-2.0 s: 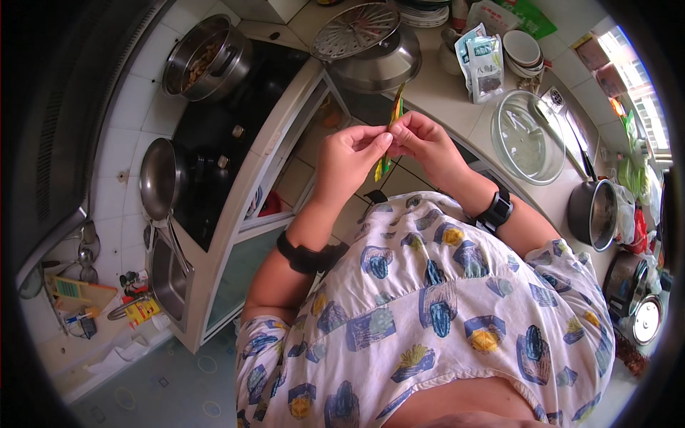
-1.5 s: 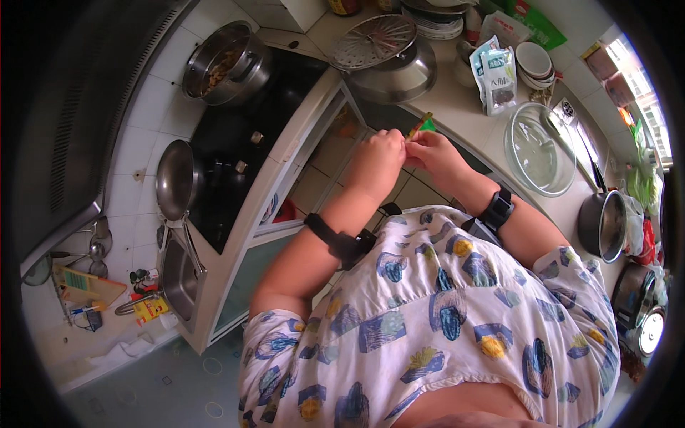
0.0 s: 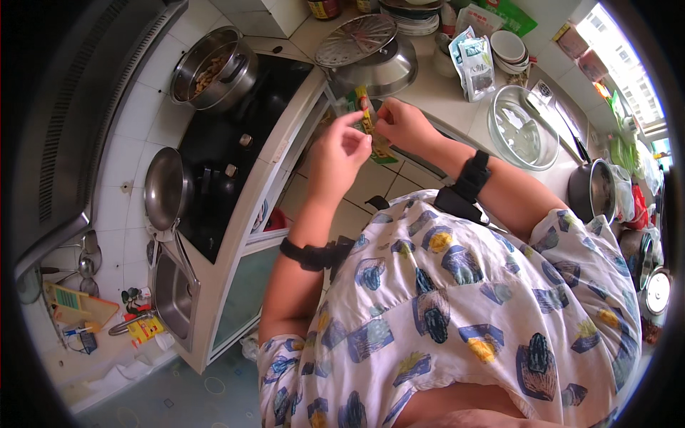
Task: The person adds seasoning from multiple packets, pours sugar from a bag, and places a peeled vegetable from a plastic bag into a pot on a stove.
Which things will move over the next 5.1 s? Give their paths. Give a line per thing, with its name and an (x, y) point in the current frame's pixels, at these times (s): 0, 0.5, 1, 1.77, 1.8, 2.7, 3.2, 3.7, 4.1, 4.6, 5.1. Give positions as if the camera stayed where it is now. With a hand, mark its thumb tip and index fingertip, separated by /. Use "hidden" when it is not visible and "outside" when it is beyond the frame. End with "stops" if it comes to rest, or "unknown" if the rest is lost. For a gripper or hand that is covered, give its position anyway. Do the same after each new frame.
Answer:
green and yellow bay leaf packet: (369, 126) (390, 152) (400, 159) (397, 170) (397, 169) (391, 163) (429, 92) (446, 85) (426, 50) (408, 64) (408, 64)
dried bay leaves: hidden hidden hidden hidden hidden hidden hidden hidden (433, 35) (426, 20) (329, 12)
left hand: (365, 140)/(353, 116) (359, 160)/(360, 154) (365, 155)/(372, 146) (372, 185)/(372, 170) (373, 186)/(372, 169) (359, 166)/(365, 156) (404, 98)/(393, 80) (440, 94)/(449, 57) (410, 51)/(409, 48) (401, 27)/(397, 12) (320, 13)/(322, 10)
right hand: (378, 124)/(381, 121) (421, 125)/(408, 113) (435, 147)/(407, 142) (418, 187)/(405, 179) (417, 185)/(404, 177) (422, 180)/(407, 160) (444, 99)/(437, 95) (454, 99)/(445, 96) (443, 34)/(439, 33) (438, 22)/(433, 21) (340, 10)/(338, 13)

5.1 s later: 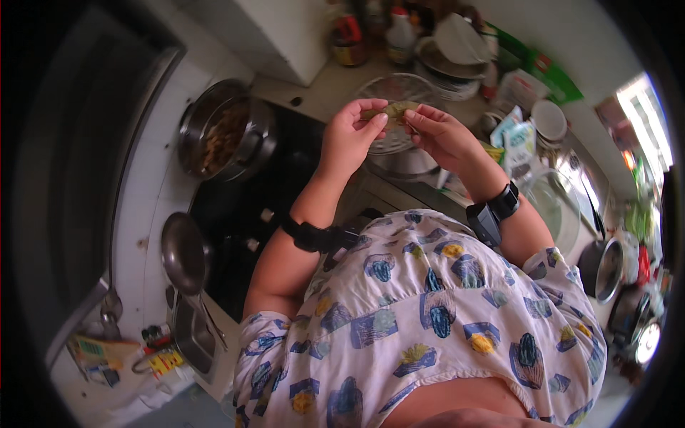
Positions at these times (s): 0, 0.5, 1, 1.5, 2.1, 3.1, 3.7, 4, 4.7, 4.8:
green and yellow bay leaf packet: (458, 184) (458, 184) (458, 184) (458, 184) (458, 184) (458, 184) (483, 237) (484, 239) (543, 330) (545, 329)
dried bay leaves: (394, 111) (238, 119) (213, 116) (196, 127) (207, 135) hidden hidden hidden hidden hidden
left hand: (384, 114)/(383, 104) (210, 131)/(205, 123) (206, 118)/(208, 115) (191, 130)/(190, 126) (204, 142)/(205, 138) (425, 215)/(434, 211) (413, 245)/(423, 232) (417, 239)/(431, 226) (518, 303)/(522, 302) (520, 302)/(525, 300)
right hand: (409, 110)/(405, 112) (248, 118)/(249, 121) (210, 114)/(216, 119) (193, 124)/(202, 130) (214, 100)/(222, 86) (485, 266)/(484, 266) (471, 243)/(474, 246) (474, 243)/(476, 243) (524, 319)/(529, 316) (527, 312)/(532, 310)

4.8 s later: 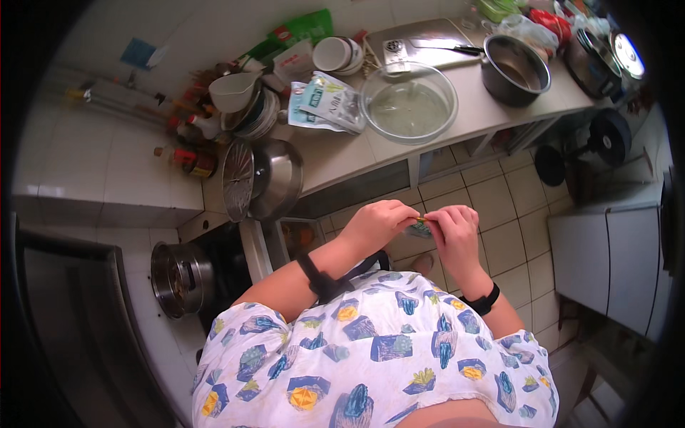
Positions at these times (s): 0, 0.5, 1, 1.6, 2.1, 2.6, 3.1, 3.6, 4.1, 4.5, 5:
green and yellow bay leaf packet: (421, 226) (334, 187) (301, 171) (278, 151) (254, 111) (267, 97) (287, 114) stops
white and teal star anise packet: (333, 102) (333, 102) (333, 102) (333, 102) (339, 110) (335, 117) (336, 125) (358, 125) (360, 123) (362, 117) (377, 110)
left hand: (411, 222)/(414, 216) (302, 186)/(301, 181) (258, 166)/(256, 160) (228, 145)/(227, 139) (229, 107)/(226, 108) (240, 97)/(237, 97) (318, 115)/(321, 115) (344, 115)/(348, 110) (346, 106)/(351, 109) (350, 112)/(347, 118) (348, 113)/(340, 115)
right hand: (432, 222)/(432, 215) (320, 181)/(318, 176) (281, 153)/(280, 148) (271, 117)/(265, 110) (318, 86)/(311, 82) (327, 94)/(322, 88) (325, 96)/(320, 94) (345, 103)/(353, 108) (350, 100)/(352, 108) (351, 109)/(357, 112) (384, 95)/(389, 90)

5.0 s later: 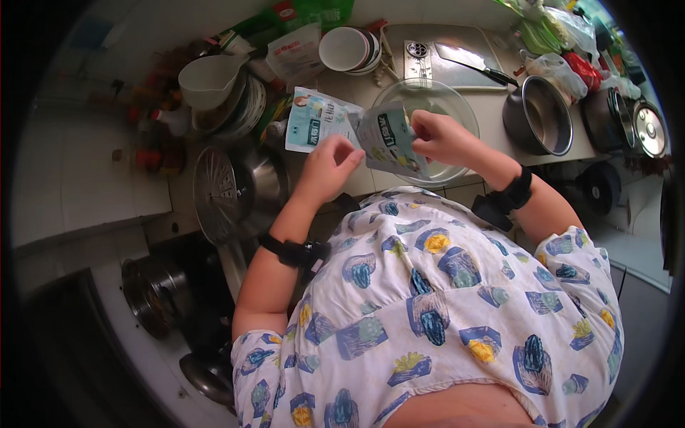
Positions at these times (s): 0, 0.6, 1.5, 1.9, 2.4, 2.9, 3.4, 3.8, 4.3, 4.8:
white and teal star anise packet: (390, 141) (322, 181) (242, 359) (229, 369) (220, 362) (220, 357) (221, 357) (220, 362) (216, 371) (228, 369)
left hand: (361, 155)/(348, 149) (288, 215)/(274, 194) (236, 378)/(229, 365) (222, 387)/(213, 378) (212, 380)/(212, 374) (209, 381)/(210, 377) (211, 380)/(213, 377) (217, 385)/(217, 381) (222, 389)/(223, 385) (228, 397)/(231, 390)
right hand: (413, 146)/(420, 140) (372, 162)/(373, 145) (250, 378)/(242, 372) (237, 392)/(225, 384) (215, 378)/(216, 378) (218, 364)/(215, 363) (205, 355)/(213, 363) (214, 371)/(217, 369) (197, 369)/(200, 365) (130, 299)/(132, 295)

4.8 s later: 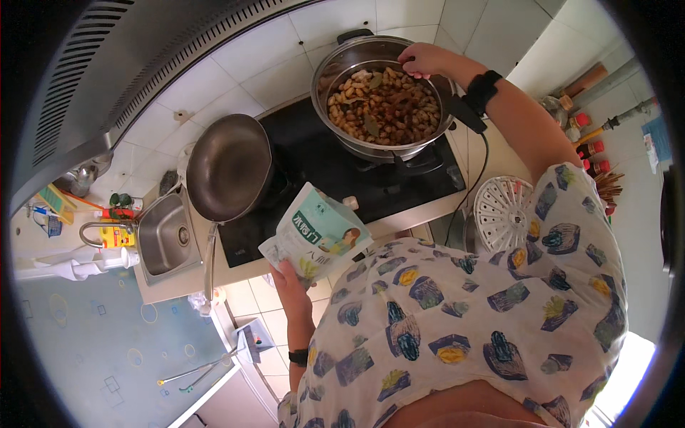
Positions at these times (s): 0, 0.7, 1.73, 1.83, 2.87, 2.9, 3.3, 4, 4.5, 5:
white and teal star anise packet: (316, 235) (312, 244) (393, 235) (410, 248) (545, 264) (554, 258) (577, 245) (568, 255) stops
white and teal peppercorn packet: (551, 295) (551, 295) (551, 295) (551, 295) (551, 295) (551, 295) (549, 302) (551, 332) (549, 308) (524, 313)
left hand: (283, 260)/(283, 249) (279, 268)/(279, 256) (413, 247)/(419, 236) (445, 262)/(450, 258) (587, 309)/(592, 307) (599, 303)/(603, 301) (606, 282)/(610, 280) (567, 342)/(568, 329) (547, 339)/(549, 330) (532, 335)/(536, 322)
right hand: (401, 64)/(400, 66) (358, 84)/(368, 89) (437, 261)/(439, 247) (455, 280)/(462, 270) (574, 325)/(580, 319) (578, 318)/(583, 312) (574, 294)/(574, 290) (573, 337)/(578, 336) (552, 330)/(544, 324) (543, 324)/(534, 322)

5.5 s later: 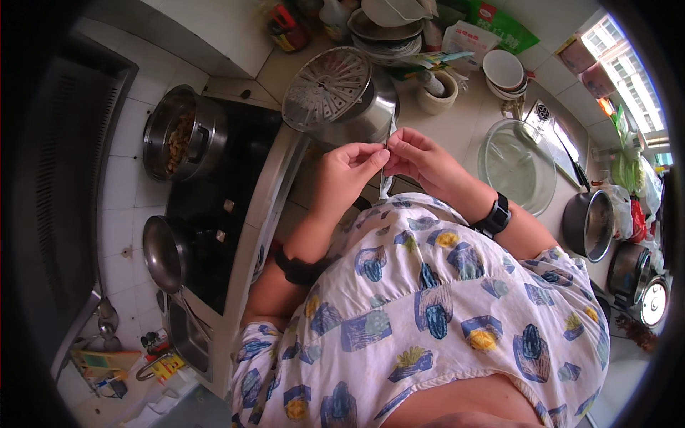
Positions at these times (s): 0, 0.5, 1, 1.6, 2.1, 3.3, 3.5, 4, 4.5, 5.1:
white and teal peppercorn packet: (387, 155) (404, 155) (431, 162) (383, 160) (313, 212) (232, 245) (235, 249) (234, 234) (217, 228) (165, 188)
left hand: (385, 152)/(385, 148) (404, 156)/(403, 147) (429, 173)/(426, 167) (397, 184)/(392, 173) (279, 236)/(281, 218) (180, 273)/(204, 258) (188, 275)/(209, 260) (208, 251)/(217, 242) (200, 250)/(204, 242) (149, 222)/(151, 216)
right hand: (394, 138)/(390, 145) (410, 141)/(405, 150) (427, 164)/(422, 172) (390, 170)/(387, 172) (305, 207)/(290, 196) (227, 265)/(219, 257) (222, 271)/(213, 261) (209, 261)/(211, 256) (190, 222)/(194, 224) (127, 150)/(131, 150)

